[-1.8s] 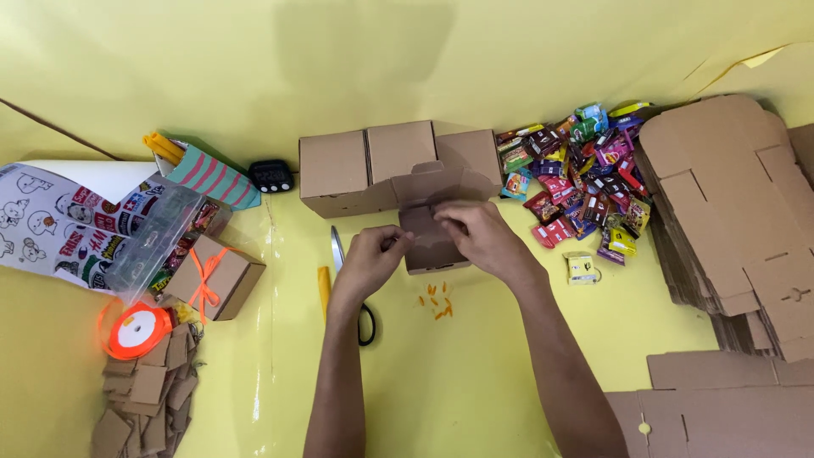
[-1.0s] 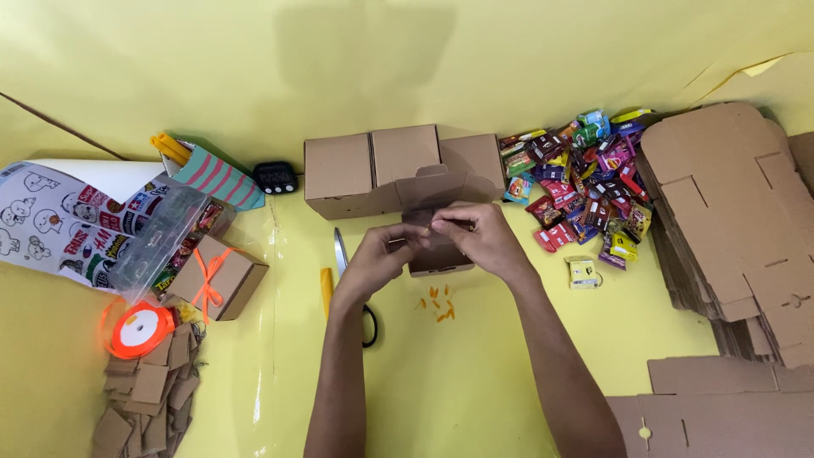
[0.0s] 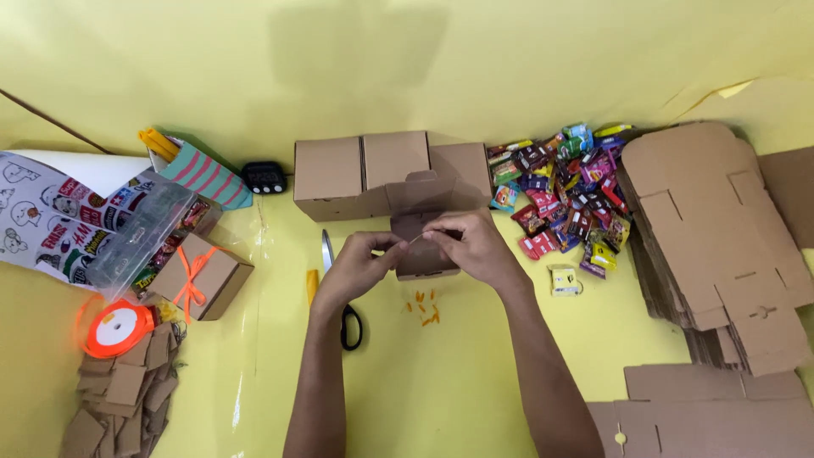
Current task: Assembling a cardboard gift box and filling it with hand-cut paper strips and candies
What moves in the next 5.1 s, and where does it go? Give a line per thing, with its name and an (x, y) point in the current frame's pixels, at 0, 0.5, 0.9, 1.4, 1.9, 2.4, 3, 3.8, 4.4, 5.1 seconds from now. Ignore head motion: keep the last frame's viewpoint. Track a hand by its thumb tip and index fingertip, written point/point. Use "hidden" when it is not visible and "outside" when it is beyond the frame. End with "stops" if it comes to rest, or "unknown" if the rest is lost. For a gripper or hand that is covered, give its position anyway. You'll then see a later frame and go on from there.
right hand: (429, 237)/(419, 239) (417, 247)/(401, 238) (432, 233)/(419, 233) (419, 245)/(404, 239) (431, 227)/(413, 219) (421, 239)/(408, 242) (443, 228)/(422, 226) (434, 231)/(425, 234) (424, 240)/(413, 239) (431, 236)/(420, 236)

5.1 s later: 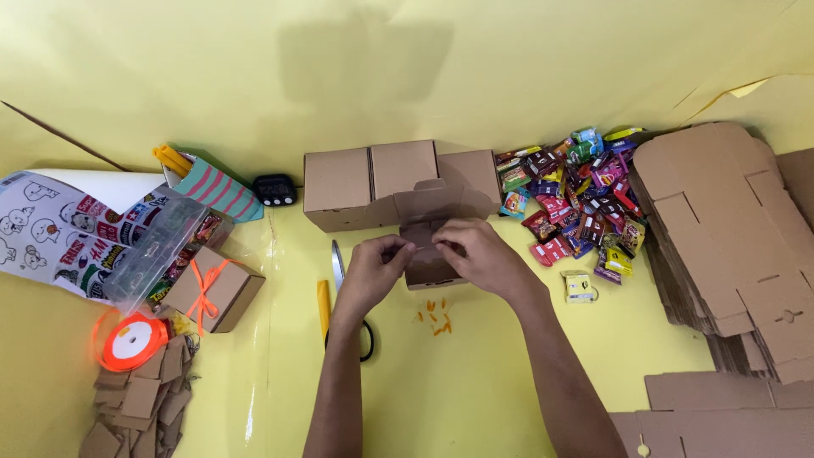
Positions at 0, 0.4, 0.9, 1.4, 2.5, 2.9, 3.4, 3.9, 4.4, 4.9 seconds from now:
left hand: (411, 251)/(417, 253) (414, 248)/(421, 252) (411, 247)/(418, 247) (406, 250)/(413, 251) (408, 252)/(415, 252) (416, 250)/(421, 247) (414, 249)/(417, 245) (419, 264)/(417, 225) (411, 246)/(419, 248) (416, 251)/(423, 250)
right hand: (439, 245)/(427, 245) (424, 251)/(406, 241) (436, 242)/(425, 244) (434, 241)/(417, 230) (437, 236)/(417, 227) (426, 245)/(414, 246) (438, 236)/(429, 237) (429, 243)/(419, 240) (435, 238)/(419, 235) (429, 246)/(408, 237)

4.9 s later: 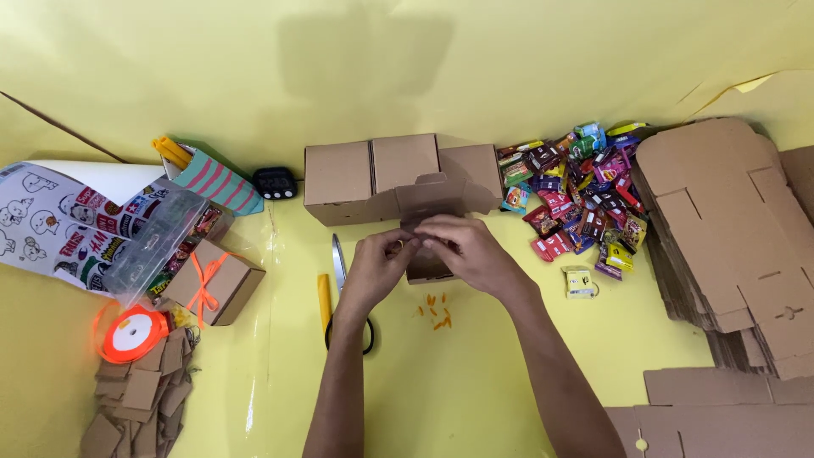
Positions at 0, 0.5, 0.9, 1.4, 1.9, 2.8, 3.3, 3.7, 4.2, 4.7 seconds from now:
right hand: (430, 241)/(409, 232) (426, 241)/(413, 232) (431, 236)/(419, 233) (448, 232)/(431, 228) (428, 245)/(416, 238) (430, 242)/(417, 233) (434, 235)/(428, 233) (445, 227)/(433, 225) (427, 238)/(410, 230) (441, 235)/(429, 229)

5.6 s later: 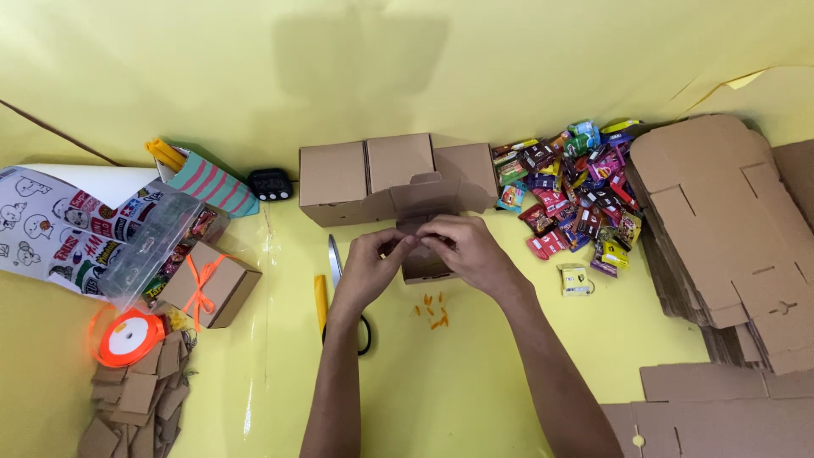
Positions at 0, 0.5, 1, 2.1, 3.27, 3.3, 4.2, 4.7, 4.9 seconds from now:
right hand: (424, 238)/(410, 234) (434, 231)/(424, 228) (424, 237)/(410, 224) (440, 221)/(435, 225) (433, 227)/(422, 226) (433, 227)/(423, 226) (433, 232)/(421, 228) (420, 246)/(401, 233) (417, 245)/(406, 241)

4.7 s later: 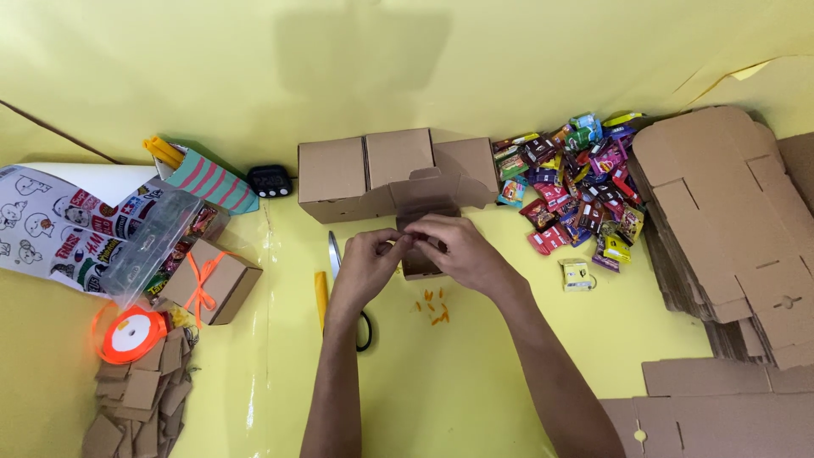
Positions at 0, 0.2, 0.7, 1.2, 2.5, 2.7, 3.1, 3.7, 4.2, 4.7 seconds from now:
right hand: (419, 242)/(400, 229) (415, 241)/(404, 237) (432, 229)/(419, 225) (420, 239)/(400, 233) (421, 240)/(407, 236) (423, 235)/(412, 235) (435, 229)/(421, 226) (419, 242)/(405, 234) (433, 229)/(422, 225) (428, 235)/(412, 229)

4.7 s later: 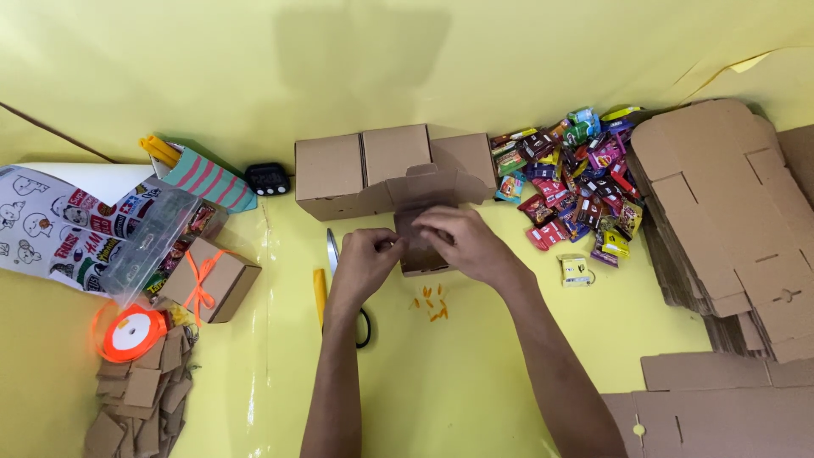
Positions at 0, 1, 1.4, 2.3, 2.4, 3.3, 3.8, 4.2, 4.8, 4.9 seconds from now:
thin orange paper strip: (403, 242) (421, 230) (413, 236) (420, 226) (419, 229) stops

